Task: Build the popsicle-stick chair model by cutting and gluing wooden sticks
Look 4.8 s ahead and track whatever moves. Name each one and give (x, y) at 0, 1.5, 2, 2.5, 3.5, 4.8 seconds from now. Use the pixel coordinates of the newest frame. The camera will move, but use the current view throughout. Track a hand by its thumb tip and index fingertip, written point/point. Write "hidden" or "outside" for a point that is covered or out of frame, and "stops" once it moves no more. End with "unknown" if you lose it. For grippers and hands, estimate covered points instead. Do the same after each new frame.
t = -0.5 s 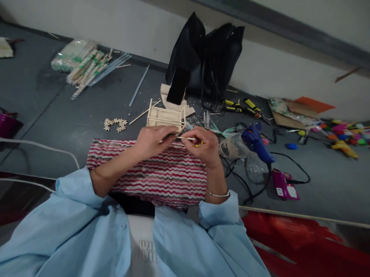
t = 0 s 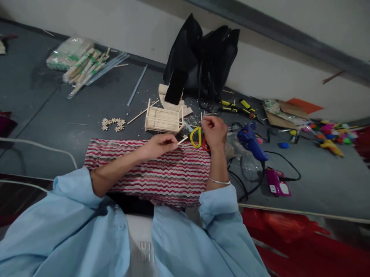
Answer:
short wooden stick: (182, 141) (177, 130) (179, 136) (178, 132) (164, 128) (162, 129)
short wooden stick: hidden hidden hidden (208, 113) (172, 128) hidden
left hand: (179, 145)/(176, 148) (180, 136)/(173, 138) (180, 143)/(175, 145) (180, 139)/(174, 141) (162, 127)/(162, 127) (161, 127)/(162, 127)
right hand: (202, 121)/(200, 119) (188, 129)/(192, 128) unknown

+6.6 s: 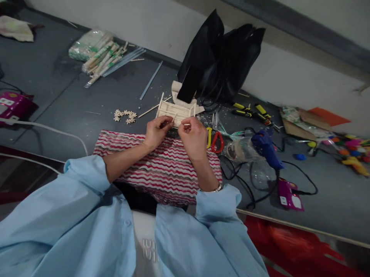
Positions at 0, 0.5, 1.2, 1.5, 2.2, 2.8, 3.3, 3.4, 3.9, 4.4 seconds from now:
wooden stick chair model: (176, 112) (176, 112) (176, 112) (176, 112) (176, 112) (176, 112) (176, 112) (176, 112) (176, 112) (178, 120)
short wooden stick: (174, 126) (173, 123) (173, 121) (173, 120) (173, 120) (173, 121) (175, 123) (175, 122) (148, 90) (170, 121)
short wooden stick: (186, 125) (180, 122) (178, 121) hidden hidden hidden (187, 124) (187, 125) (208, 122) (205, 123)
left hand: (173, 122)/(173, 122) (172, 123)/(174, 123) (173, 123)/(174, 123) (172, 123)/(174, 123) (172, 123)/(174, 123) (172, 122)/(174, 122) (173, 125)/(175, 125) (174, 126)/(176, 126) (148, 102)/(156, 102) (170, 120)/(172, 121)
right hand: (183, 125)/(180, 125) (176, 123)/(175, 127) (176, 120)/(178, 126) (175, 119)/(178, 126) (174, 119)/(179, 125) (175, 119)/(177, 127) (183, 121)/(178, 130) (185, 121)/(179, 129) (209, 120)/(197, 122) (205, 120)/(195, 125)

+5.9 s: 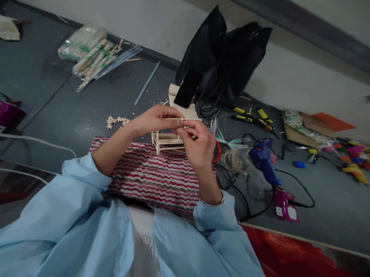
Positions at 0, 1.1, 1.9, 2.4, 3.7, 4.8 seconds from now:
yellow and red handled scissors: (216, 151) (216, 151) (206, 143) (210, 143) (212, 171) (213, 172)
wooden stick chair model: (169, 139) (170, 139) (169, 149) (166, 150) stops
short wooden stick: (172, 119) (174, 119) (172, 129) stops
left hand: (183, 126)/(185, 126) (184, 126)/(178, 130) (175, 138)/(169, 138) (173, 139)/(168, 140) stops
right hand: (178, 127)/(179, 124) (177, 130)/(178, 123) (204, 150)/(211, 143) (206, 148)/(210, 138) (201, 172)/(200, 160) (202, 171)/(201, 166)

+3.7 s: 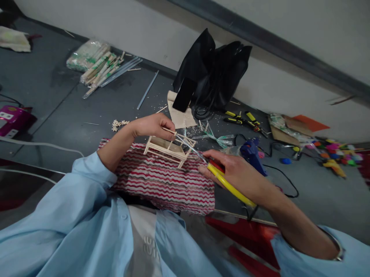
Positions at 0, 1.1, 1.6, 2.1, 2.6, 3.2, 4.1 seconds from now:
yellow and red handled scissors: (209, 165) (210, 166) (212, 174) (197, 145) (190, 139) (189, 136) (184, 133)
wooden stick chair model: (168, 149) (169, 150) (169, 147) (170, 139) stops
short wooden stick: (171, 132) (171, 132) (171, 132) (173, 112) (172, 109) (174, 116) (175, 117)
left hand: (175, 139)/(170, 141) (174, 140)/(170, 141) (178, 140)/(175, 138) (171, 116)/(173, 117) (175, 109)/(168, 120) (180, 117)/(173, 125) (178, 117)/(175, 125)
right hand: (200, 167)/(198, 158) (201, 165)/(199, 162) (204, 174)/(202, 170) (191, 144)/(190, 137) (185, 140)/(184, 135) (184, 137)/(182, 130) (183, 134)/(177, 127)

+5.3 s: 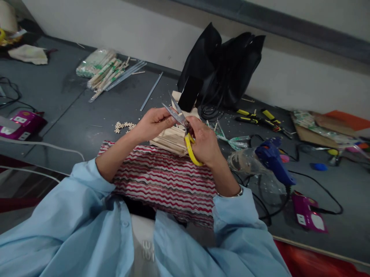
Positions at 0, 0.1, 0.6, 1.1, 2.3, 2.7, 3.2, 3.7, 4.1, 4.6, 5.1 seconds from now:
yellow and red handled scissors: (187, 132) (188, 132) (188, 133) (188, 132) (210, 134) (192, 159) (173, 185) (172, 177) (174, 175) (175, 177) (174, 178)
short wooden stick: (177, 116) (178, 116) (178, 117) (177, 119) (170, 106) (160, 112) (159, 138) (161, 141) (162, 142) (163, 144) (163, 145)
left hand: (181, 119)/(176, 126) (183, 119)/(177, 126) (183, 121)/(176, 128) (183, 118)/(176, 124) (171, 104)/(174, 109) (168, 119)/(167, 119) (156, 142)/(159, 136) (158, 145)/(158, 142) (160, 145)/(160, 144) (162, 142)/(161, 141) (162, 146)/(163, 146)
right hand: (187, 136)/(179, 124) (187, 135)/(179, 121) (184, 136)/(176, 119) (186, 134)/(180, 125) (195, 130)/(196, 131) unknown

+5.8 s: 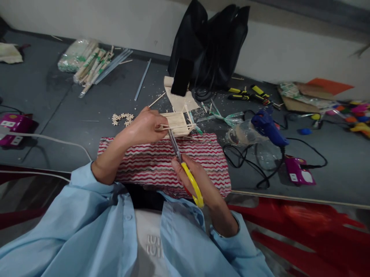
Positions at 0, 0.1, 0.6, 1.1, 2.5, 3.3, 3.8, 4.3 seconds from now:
yellow and red handled scissors: (182, 162) (182, 162) (179, 157) (179, 156) (178, 157) (178, 157) (181, 159) (219, 159)
left hand: (165, 130)/(163, 133) (164, 130)/(163, 133) (165, 129)/(160, 134) (165, 128)/(160, 134) (164, 129)/(159, 133) (163, 131)/(161, 133) (167, 125)/(166, 124) (146, 95)/(162, 94)
right hand: (171, 163)/(174, 168) (172, 161)/(174, 167) (169, 156)/(170, 159) (169, 156)/(170, 159) (170, 159)/(170, 159) (170, 158)/(170, 159) (172, 161)/(173, 163) (209, 158)/(210, 156)

